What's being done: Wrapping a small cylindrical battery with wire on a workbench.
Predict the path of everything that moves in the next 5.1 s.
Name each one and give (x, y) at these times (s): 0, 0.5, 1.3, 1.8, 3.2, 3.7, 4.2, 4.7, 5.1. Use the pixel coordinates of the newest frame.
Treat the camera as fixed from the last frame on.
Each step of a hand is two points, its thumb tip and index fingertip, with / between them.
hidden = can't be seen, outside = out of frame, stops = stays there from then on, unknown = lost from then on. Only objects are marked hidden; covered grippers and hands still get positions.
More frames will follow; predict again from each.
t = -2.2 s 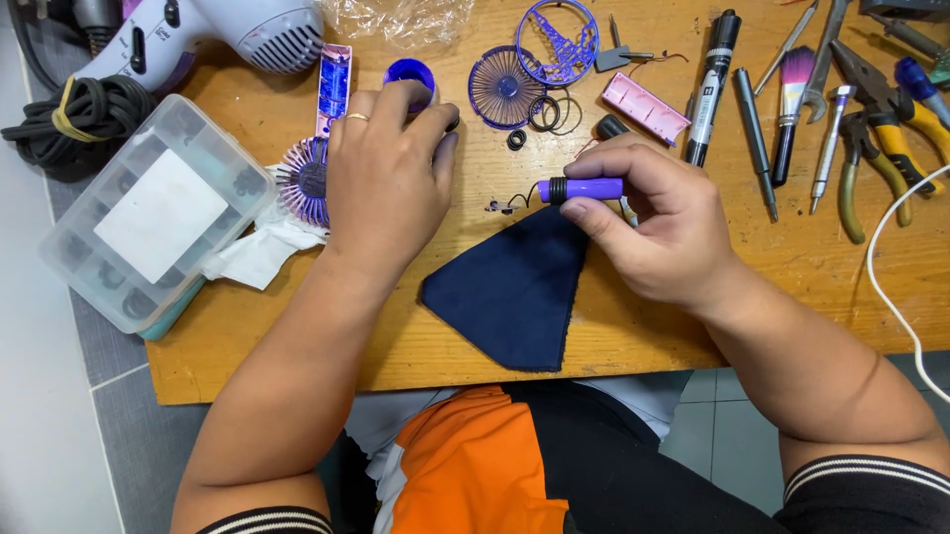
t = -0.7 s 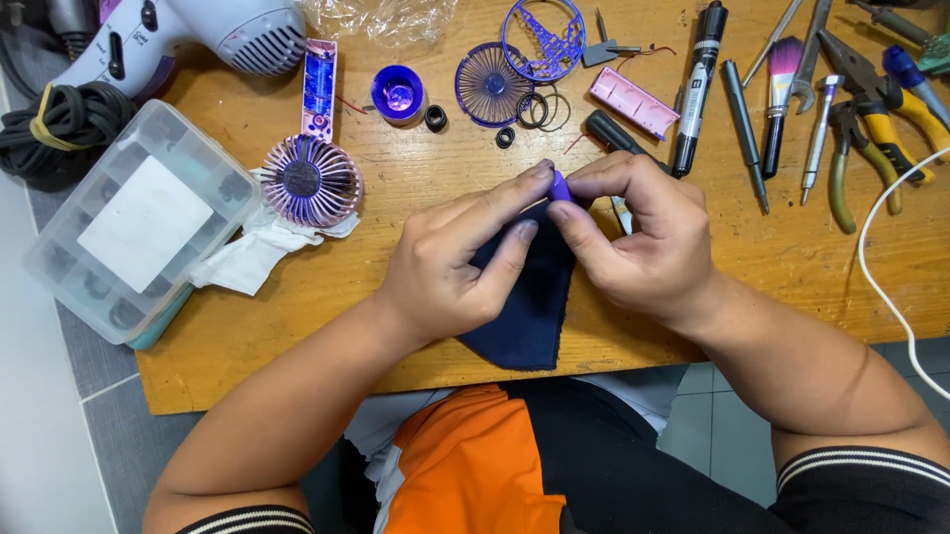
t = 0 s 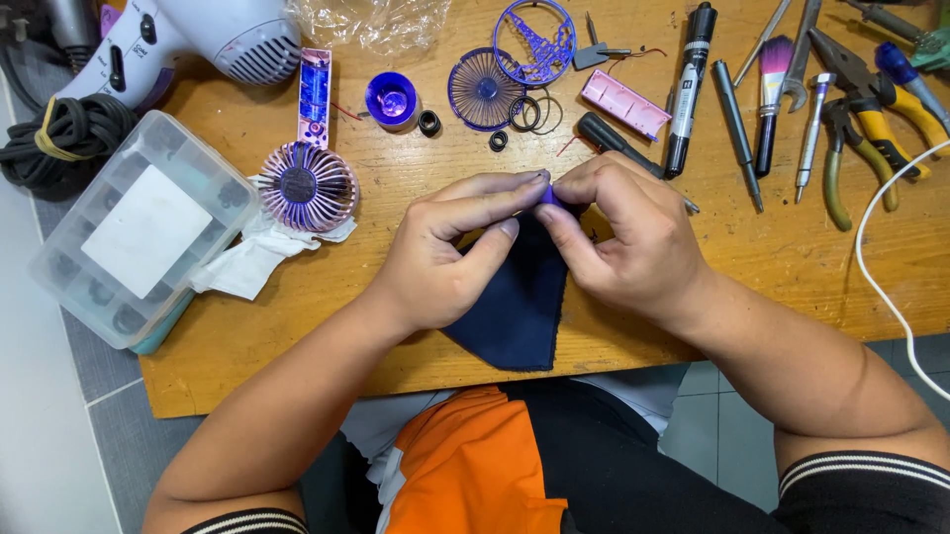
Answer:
purple cylindrical battery with wired circuit board: (549, 197) (546, 180) (529, 198) (536, 175) (515, 190) (532, 222) (542, 275) stops
small black rubber ring: (545, 177) hidden hidden (510, 178) hidden hidden hidden hidden hidden
left hand: (511, 222)/(544, 191) (528, 237)/(559, 175) (527, 214)/(539, 174) (503, 194)/(505, 165) (520, 212)/(536, 194) (528, 236)/(557, 238) (535, 286)/(556, 286) (535, 285)/(555, 284) (535, 282)/(559, 278)
right hand: (543, 209)/(565, 200) (555, 197)/(571, 177) (537, 219)/(554, 201) (571, 192)/(576, 147) (543, 222)/(558, 191) (592, 126)/(584, 97) (431, 137)/(425, 70) (427, 138)/(430, 89) (421, 130)/(428, 102)

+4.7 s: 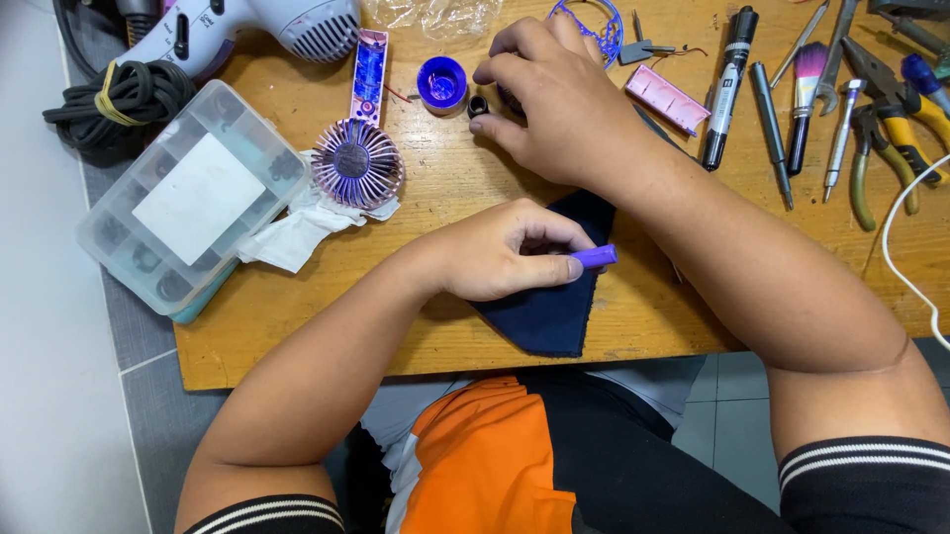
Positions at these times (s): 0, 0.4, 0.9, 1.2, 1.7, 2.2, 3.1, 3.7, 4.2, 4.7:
purple cylindrical battery with wired circuit board: (586, 260) (586, 257) (585, 254) (585, 254) (574, 186) (567, 184) (560, 199) (565, 192) (588, 159) (603, 185)
small black rubber ring: hidden hidden (477, 88) (476, 89) (566, 47) (590, 167) (577, 177) (579, 185) (614, 158) (612, 184)
left hand: (581, 271)/(598, 272) (581, 268)/(601, 267) (581, 264)/(599, 264) (578, 264)/(597, 265) (569, 196)/(596, 202) (559, 188)/(584, 200) (570, 209)/(572, 199) (569, 206)/(569, 192) (548, 170)/(549, 149) (564, 202)/(564, 179)
right hand: (474, 128)/(480, 81) (470, 120)/(478, 93) (499, 85)/(479, 69) (471, 79)/(460, 67) (579, 44)/(576, 37) (598, 170)/(595, 157) (589, 192)/(579, 174) (585, 195)/(587, 148) (623, 166)/(624, 136) (593, 202)/(597, 167)

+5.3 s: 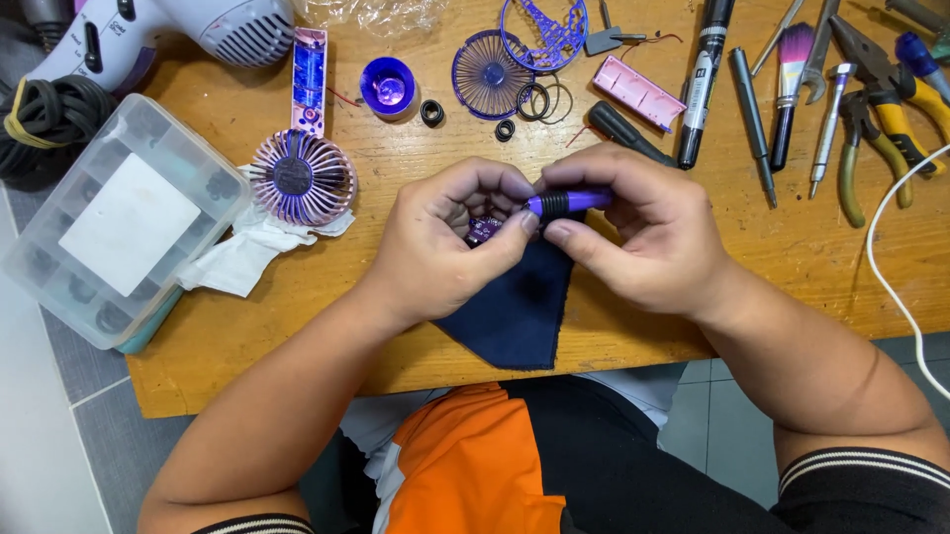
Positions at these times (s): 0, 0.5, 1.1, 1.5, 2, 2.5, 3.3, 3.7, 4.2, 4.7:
purple cylindrical battery with wired circuit board: (568, 202) (560, 196) (557, 196) (545, 211) (572, 191) (553, 199) (560, 193) (556, 194) (550, 203) (550, 204)
small black rubber ring: hidden hidden hidden hidden (504, 173) (535, 194) (554, 179) (548, 186) (541, 192) (539, 193)
left hand: (536, 221)/(530, 201) (530, 217)/(524, 196) (428, 129)/(425, 113) (426, 129)/(418, 125) (504, 189)/(498, 183) (529, 211)/(528, 201) (532, 222)/(551, 181) (533, 218)/(553, 180) (523, 199)/(534, 223) (531, 208)/(546, 179)
right hand: (549, 231)/(548, 178) (559, 211)/(556, 179) (554, 211)/(561, 184) (540, 227)/(545, 197) (561, 208)/(549, 151) (555, 227)/(568, 208) (565, 210)/(570, 193) (562, 211)/(564, 193) stops

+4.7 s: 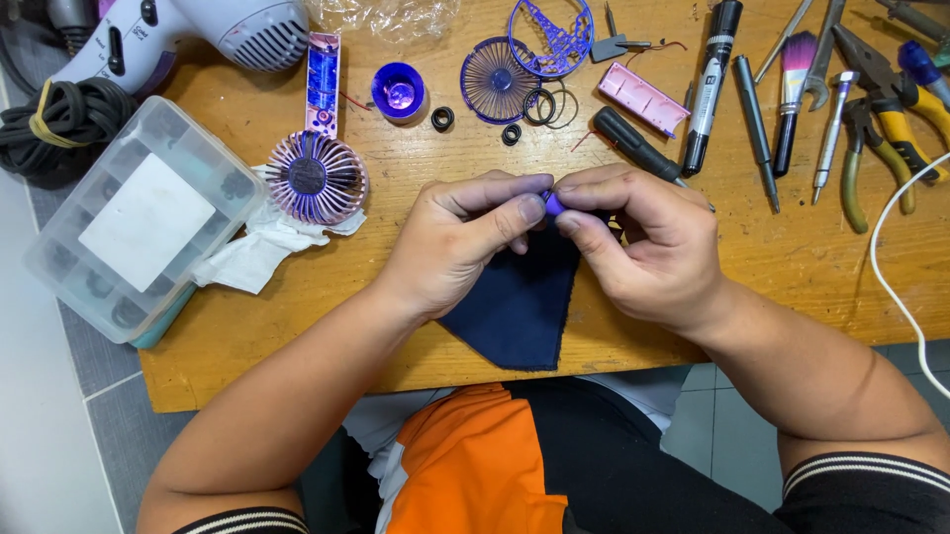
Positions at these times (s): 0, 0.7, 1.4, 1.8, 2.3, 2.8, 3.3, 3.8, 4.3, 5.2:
purple cylindrical battery with wired circuit board: (555, 206) (556, 205) (555, 210) (554, 204) (555, 203) (567, 178) (555, 193) (547, 200) (536, 204) (530, 226)
left hand: (536, 211)/(551, 183) (537, 211)/(547, 183) (536, 213)/(539, 205) (538, 220)/(535, 215) (537, 216)/(551, 182) (525, 207)/(534, 166) (535, 214)/(539, 178) (535, 220)/(535, 191) (538, 221)/(540, 191) (552, 244)/(549, 229)
right hand: (561, 216)/(567, 203) (553, 219)/(541, 177) (556, 225)/(552, 195) (560, 222)/(559, 191) (567, 209)/(551, 188) (588, 190)/(578, 151) (570, 203)/(568, 171) (566, 208)/(572, 177) (553, 218)/(561, 194) (631, 234)/(638, 203)

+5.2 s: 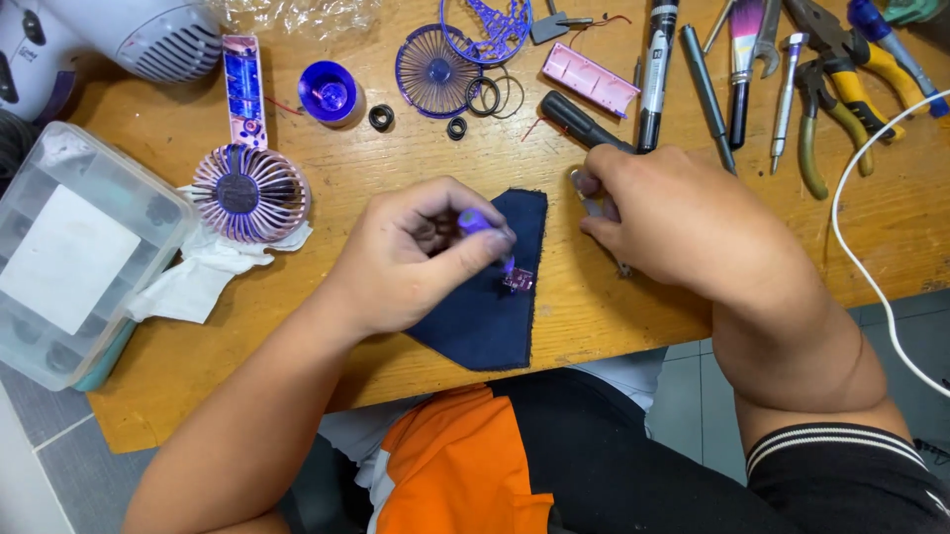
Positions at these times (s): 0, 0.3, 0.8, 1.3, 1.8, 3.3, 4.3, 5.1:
purple cylindrical battery with wired circuit board: (481, 228) (513, 250) (510, 279) (511, 269) (511, 246) (495, 230) (490, 226) (495, 209)
metal tweezers: (598, 217) (571, 152) (448, 149) (415, 121) (453, 77) (613, 159) (604, 174) (602, 192)
small black rubber ring: hidden hidden hidden (377, 120) (397, 108) (530, 226) (518, 226) (497, 205)
left hand: (505, 246)/(501, 230) (525, 264)/(530, 268) (535, 294)/(505, 298) (534, 278)/(513, 281) (526, 259)/(529, 259) (506, 233)/(514, 203) (497, 228)/(503, 198) (486, 210)/(504, 200)
right hand: (591, 223)/(597, 190) (592, 180)/(574, 153) (451, 166)/(438, 149) (415, 125)/(391, 112) (425, 98)/(426, 83) (580, 195)/(611, 154) (568, 203)/(601, 169) (569, 212)/(600, 182)

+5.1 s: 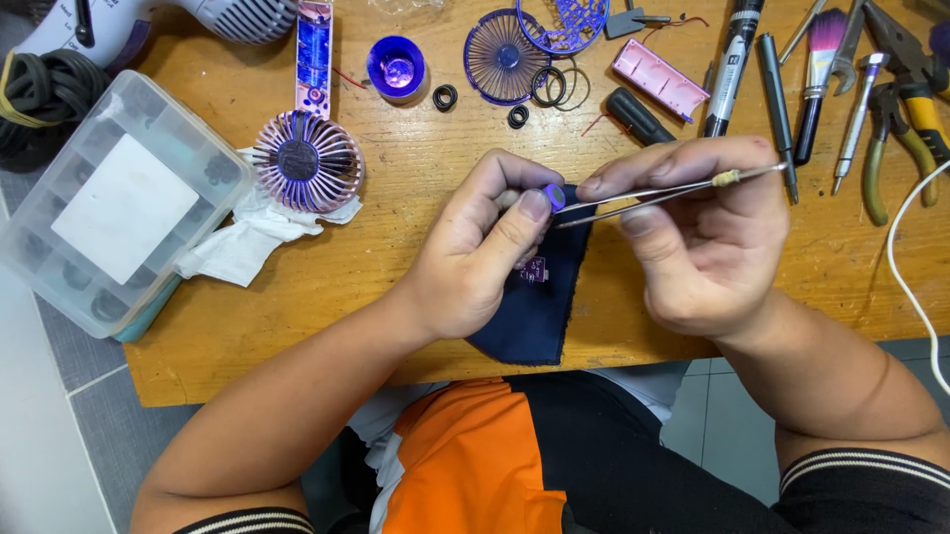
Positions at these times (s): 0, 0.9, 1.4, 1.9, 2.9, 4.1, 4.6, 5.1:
purple cylindrical battery with wired circuit board: (546, 202) (560, 191) (566, 184) (577, 195) (581, 192) (587, 207) (566, 195) (576, 190)
metal tweezers: (668, 193) (647, 175) (631, 181) (609, 207) hidden (633, 193) hidden hidden
small black rubber ring: (549, 197) (585, 184) (585, 181) hidden hidden hidden hidden hidden
left hand: (539, 202)/(555, 193) (542, 218)/(563, 165) (542, 203)/(553, 169) (549, 213)/(563, 180) (561, 226)/(553, 191) (434, 101)/(426, 102) (539, 191)/(534, 184) (544, 196)/(556, 174)
right hand: (629, 210)/(667, 182) (601, 196)/(595, 164) (581, 201)/(583, 162) (569, 215)/(569, 174) (580, 217)/(564, 169) (566, 223)/(595, 198) (560, 219)/(566, 182) (568, 218)/(575, 175)

